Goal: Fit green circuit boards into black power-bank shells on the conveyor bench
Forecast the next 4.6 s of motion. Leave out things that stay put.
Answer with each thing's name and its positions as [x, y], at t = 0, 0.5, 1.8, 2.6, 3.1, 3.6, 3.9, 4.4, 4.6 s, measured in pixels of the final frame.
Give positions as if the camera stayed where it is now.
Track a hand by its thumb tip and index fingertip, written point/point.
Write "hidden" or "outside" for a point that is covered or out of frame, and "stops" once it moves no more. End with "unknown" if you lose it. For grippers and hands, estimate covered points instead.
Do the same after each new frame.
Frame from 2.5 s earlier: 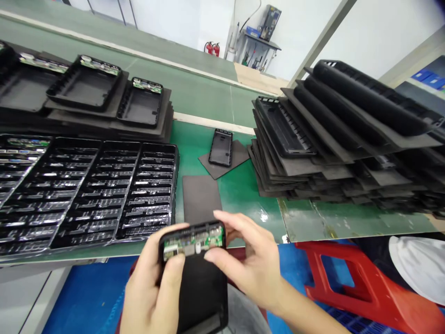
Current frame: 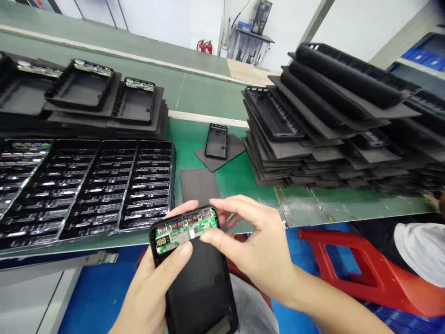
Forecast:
black power-bank shell: [196, 280] [193, 275] [188, 289] [189, 297] [194, 287] [196, 280] [191, 279] [192, 278] [195, 276]
green circuit board: [186, 230] [182, 226] [184, 231] [188, 230] [194, 224] [194, 221] [192, 222] [192, 218] [191, 215]
left hand: [190, 236]/[183, 205] [189, 230]/[180, 204] [173, 243]/[175, 214] [180, 236]/[185, 208] [171, 226]/[199, 214] [171, 221]/[202, 217] [171, 221]/[196, 211] [172, 218]/[199, 209] [169, 220]/[198, 213]
right hand: [202, 231]/[207, 205] [198, 231]/[203, 214] [194, 227]/[204, 228] [198, 241]/[183, 233] [203, 231]/[192, 226] [199, 226]/[193, 230] [208, 227]/[193, 233] [196, 228]/[193, 227] [196, 223]/[191, 222]

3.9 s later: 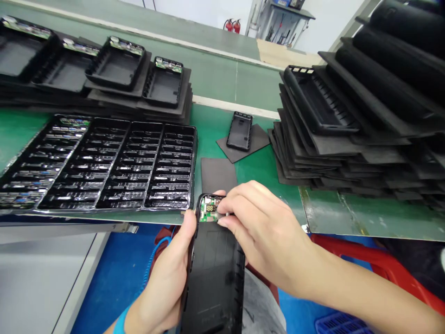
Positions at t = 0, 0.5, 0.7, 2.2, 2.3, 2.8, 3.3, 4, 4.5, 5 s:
black power-bank shell: [214, 267] [215, 266] [218, 264] [214, 260] [212, 260] [212, 261] [204, 252] [204, 249] [227, 244] [228, 253]
green circuit board: [217, 210] [217, 206] [217, 203] [214, 204] [212, 204] [212, 204] [200, 198] [195, 195] [221, 187] [224, 191]
left hand: [196, 206]/[220, 200] [197, 203]/[223, 198] [194, 204]/[221, 201] [193, 199]/[208, 192] [192, 200]/[210, 196] [197, 198]/[209, 194] [177, 193]/[201, 187] [172, 197]/[194, 193] [221, 202]/[229, 184] [232, 208]/[233, 201]
right hand: [233, 218]/[219, 222] [222, 217]/[218, 215] [222, 212]/[216, 209] [221, 210]/[215, 205] [213, 211]/[209, 201] [213, 212]/[209, 202] [220, 203]/[218, 187] [216, 199]/[215, 180] [235, 200]/[228, 187] [236, 206]/[225, 202]

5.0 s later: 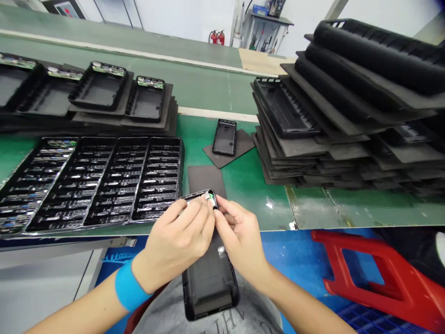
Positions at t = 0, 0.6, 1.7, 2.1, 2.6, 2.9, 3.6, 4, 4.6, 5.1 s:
black power-bank shell: [209, 258] [210, 251] [203, 265] [206, 251] [208, 255] [208, 260] [200, 269] [205, 258] [206, 251] [202, 266]
green circuit board: [203, 199] [204, 198] [202, 208] [202, 201] [205, 202] [203, 206] [198, 209] [201, 204] [199, 202] [182, 218]
left hand: [210, 215]/[213, 208] [204, 210]/[210, 203] [203, 228]/[207, 221] [203, 214]/[204, 207] [203, 213]/[208, 206] [202, 218]/[206, 214] [200, 230]/[205, 224] [204, 214]/[204, 217] [207, 227]/[202, 200] [204, 249]/[201, 207]
right hand: [215, 212]/[207, 209] [214, 208]/[206, 200] [210, 217]/[200, 207] [213, 210]/[206, 194] [216, 211]/[207, 195] [215, 215]/[207, 198] [209, 219]/[199, 205] [212, 213]/[204, 199] [217, 210]/[214, 189] [187, 216]/[182, 202]

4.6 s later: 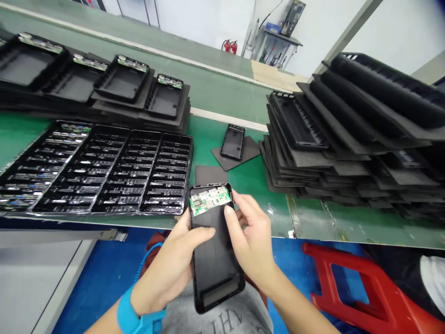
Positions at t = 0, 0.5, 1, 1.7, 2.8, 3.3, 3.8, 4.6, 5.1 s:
black power-bank shell: [216, 247] [211, 261] [207, 264] [206, 255] [202, 260] [203, 263] stops
green circuit board: [211, 199] [198, 212] [203, 211] [208, 208] [204, 211] [204, 206] [203, 204] stops
left hand: [218, 224]/[211, 199] [214, 245]/[211, 205] [210, 255]/[207, 199] [212, 244]/[210, 195] [179, 200]/[204, 189] [181, 201]/[206, 190] [188, 203]/[214, 196] [189, 202]/[215, 194] [188, 206]/[226, 205]
right hand: [228, 209]/[226, 189] [202, 211]/[198, 197] [211, 210]/[203, 204] [208, 209]/[196, 202] [211, 222]/[203, 221] [216, 222]/[204, 213] [214, 210]/[203, 218] [216, 205]/[205, 218] [208, 209]/[203, 221]

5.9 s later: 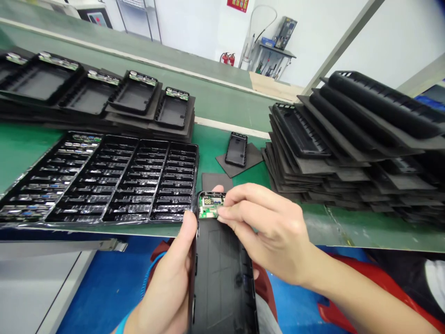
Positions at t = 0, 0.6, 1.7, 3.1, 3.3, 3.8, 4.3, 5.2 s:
black power-bank shell: [221, 267] [226, 272] [223, 272] [225, 263] [225, 262] [224, 261] [223, 257] [239, 225]
green circuit board: [218, 206] [220, 209] [219, 211] [216, 212] [216, 211] [214, 211] [214, 210] [233, 189]
left hand: [206, 211]/[245, 220] [207, 215]/[253, 226] [203, 211]/[221, 202] [213, 215]/[208, 199] [213, 214]/[206, 199] [206, 217]/[206, 201] [211, 216]/[209, 202] [228, 205]/[214, 185]
right hand: [228, 211]/[220, 225] [227, 214]/[223, 228] [228, 214]/[215, 225] [234, 215]/[235, 217] [236, 211]/[236, 215] [232, 210]/[239, 219] [228, 206]/[234, 217] [240, 186]/[241, 194]

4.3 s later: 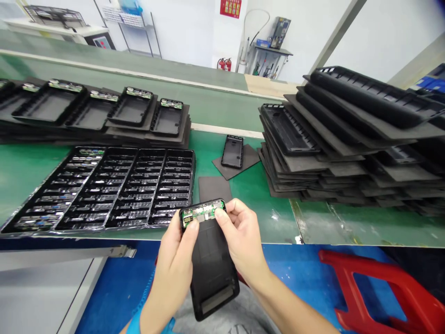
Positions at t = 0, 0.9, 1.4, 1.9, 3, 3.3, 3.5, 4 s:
black power-bank shell: [211, 258] [233, 226] [229, 215] [232, 222] [241, 257] [239, 254] [238, 252] [228, 253]
green circuit board: [203, 212] [226, 191] [222, 187] [226, 188] [229, 201] [228, 198] [228, 194] [221, 194]
dark gray foam sheet: [215, 190] [215, 190] [215, 190] [234, 214] [264, 243] [261, 242] [259, 244] [238, 255]
left hand: [199, 218]/[200, 206] [220, 207]/[208, 189] [222, 204]/[204, 191] [226, 201]/[222, 194] [222, 225]/[206, 207] [222, 221]/[208, 204] [223, 217]/[211, 202] [216, 216]/[207, 199]
right hand: [215, 209]/[222, 219] [233, 188]/[235, 196] [231, 183]/[231, 184] [233, 187]/[233, 192] [253, 200]/[252, 204] [247, 198]/[245, 200] [246, 196]/[242, 196] [235, 197]/[231, 192]

